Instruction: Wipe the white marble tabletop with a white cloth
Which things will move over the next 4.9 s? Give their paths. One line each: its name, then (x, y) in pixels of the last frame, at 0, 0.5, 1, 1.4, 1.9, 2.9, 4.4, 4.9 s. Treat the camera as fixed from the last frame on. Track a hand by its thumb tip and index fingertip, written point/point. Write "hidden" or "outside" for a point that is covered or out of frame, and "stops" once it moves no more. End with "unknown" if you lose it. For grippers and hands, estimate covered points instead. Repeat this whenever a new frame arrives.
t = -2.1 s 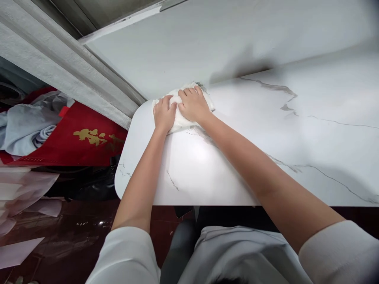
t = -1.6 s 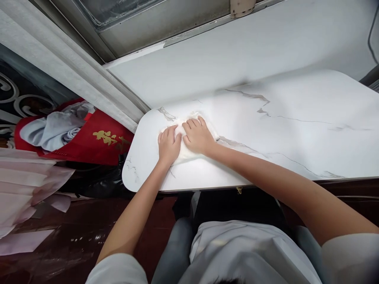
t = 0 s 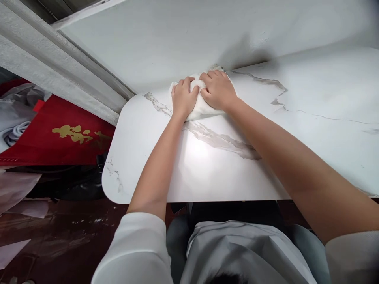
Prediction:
white cloth: (200, 95) (201, 87) (203, 91) (215, 123) (235, 167) (233, 93) (237, 100) (260, 143)
left hand: (195, 87)/(197, 82) (194, 81)/(197, 76) (197, 85)/(199, 78) (207, 115)/(207, 104) (233, 162)/(225, 141) (228, 86)/(228, 77) (231, 96)/(229, 85) (259, 136)/(253, 118)
right hand: (202, 86)/(200, 83) (204, 80)/(200, 78) (205, 83)/(202, 81) (217, 118)/(213, 107) (240, 166)/(233, 144) (236, 87)/(229, 80) (242, 95)/(234, 87) (268, 137)/(257, 121)

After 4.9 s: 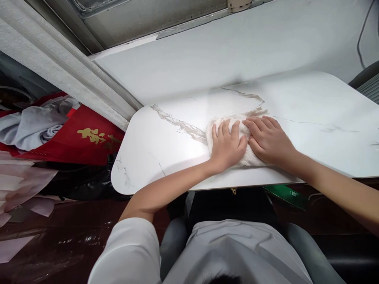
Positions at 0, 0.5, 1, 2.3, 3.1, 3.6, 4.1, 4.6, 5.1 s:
white cloth: (244, 142) (260, 160) (262, 125) (260, 88) (265, 104) (289, 142) (310, 156) (308, 113) (297, 89)
left hand: (242, 136)/(238, 123) (264, 160)/(256, 140) (265, 121)/(261, 108) (260, 81)/(259, 75) (267, 100)/(266, 91) (294, 139)/(291, 123) (318, 157)/(311, 135) (311, 105)/(311, 96) (302, 81)/(301, 77)
right hand: (249, 136)/(241, 124) (267, 157)/(256, 141) (270, 120)/(261, 111) (265, 77)/(263, 77) (273, 98)/(264, 92) (299, 140)/(289, 121) (321, 152)/(306, 131) (319, 106)/(306, 97) (303, 81)/(296, 76)

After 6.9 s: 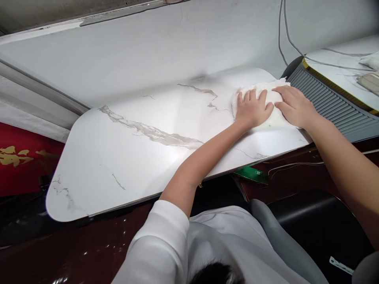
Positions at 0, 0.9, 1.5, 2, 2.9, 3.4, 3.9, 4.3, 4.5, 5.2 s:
white cloth: (268, 106) (297, 137) (267, 104) (242, 84) (237, 80) (233, 102) (235, 140) (235, 147) (225, 135) (201, 93)
left hand: (266, 103)/(265, 93) (302, 135)/(298, 121) (269, 102)/(267, 91) (241, 77)/(240, 71) (235, 74)/(234, 67) (236, 98)/(233, 89) (239, 140)/(233, 122) (237, 144)/(233, 127) (228, 131)/(224, 118) (201, 84)/(201, 79)
right hand: (276, 104)/(269, 93) (307, 132)/(297, 114) (273, 98)/(266, 90) (242, 72)/(242, 70) (239, 68)/(237, 66) (241, 96)/(239, 86) (242, 136)/(234, 111) (239, 144)/(233, 118) (228, 130)/(222, 113) (203, 83)/(201, 81)

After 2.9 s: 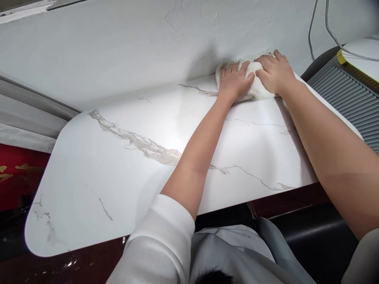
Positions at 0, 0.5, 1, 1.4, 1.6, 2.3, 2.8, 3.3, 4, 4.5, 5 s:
white cloth: (251, 79) (247, 108) (250, 162) (249, 172) (236, 153) (207, 95) (207, 91) (212, 118) (213, 179) (188, 117) (184, 97)
left hand: (250, 72)/(249, 63) (251, 105)/(247, 92) (254, 163)/(248, 138) (253, 170)/(248, 145) (240, 151)/(235, 130) (207, 86)/(207, 78) (202, 84)/(204, 76) (207, 114)/(206, 102) (212, 181)/(210, 156) (183, 110)/(184, 98) (177, 85)/(179, 81)
right hand: (256, 65)/(252, 62) (258, 102)/(254, 88) (260, 158)/(253, 128) (255, 168)/(250, 138) (240, 147)/(233, 124) (210, 84)/(208, 80) (209, 80)/(207, 76) (214, 114)/(211, 99) (215, 177)/(211, 151) (188, 111)/(186, 99) (183, 87)/(184, 83)

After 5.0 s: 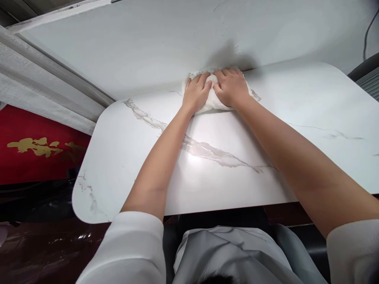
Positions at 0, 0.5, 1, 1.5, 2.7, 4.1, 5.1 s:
white cloth: (213, 92) (214, 94) (216, 130) (215, 183) (183, 105) (175, 152) (153, 156)
left hand: (209, 79)/(211, 75) (210, 86)/(213, 79) (213, 125)/(212, 112) (217, 184)/(211, 157) (177, 99)/(181, 92) (167, 148)/(169, 133) (144, 154)/(148, 139)
right hand: (215, 81)/(215, 77) (216, 85)/(213, 78) (219, 125)/(217, 109) (220, 181)/(216, 154) (181, 99)/(182, 94) (170, 151)/(169, 132) (148, 155)/(146, 140)

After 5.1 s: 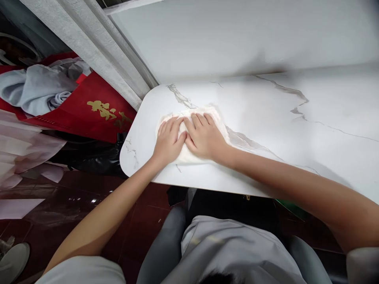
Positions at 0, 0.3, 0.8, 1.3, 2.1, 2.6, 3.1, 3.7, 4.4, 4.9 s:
white cloth: (189, 136) (185, 106) (184, 89) (184, 89) (154, 128) (143, 150) (158, 133) (185, 91) (191, 95) (197, 130)
left hand: (183, 132)/(187, 121) (180, 100)/(182, 94) (180, 82)/(183, 75) (177, 83)/(181, 74) (148, 124)/(151, 112) (135, 143)/(140, 130) (154, 127)/(157, 117) (186, 84)/(183, 80) (189, 90)/(191, 83) (190, 126)/(191, 114)
right hand: (187, 133)/(186, 121) (188, 97)/(187, 98) (180, 78)/(186, 78) (175, 76)/(184, 76) (148, 126)/(154, 111) (136, 148)/(140, 131) (157, 129)/(157, 118) (184, 82)/(185, 82) (194, 91)/(191, 84) (197, 128)/(194, 114)

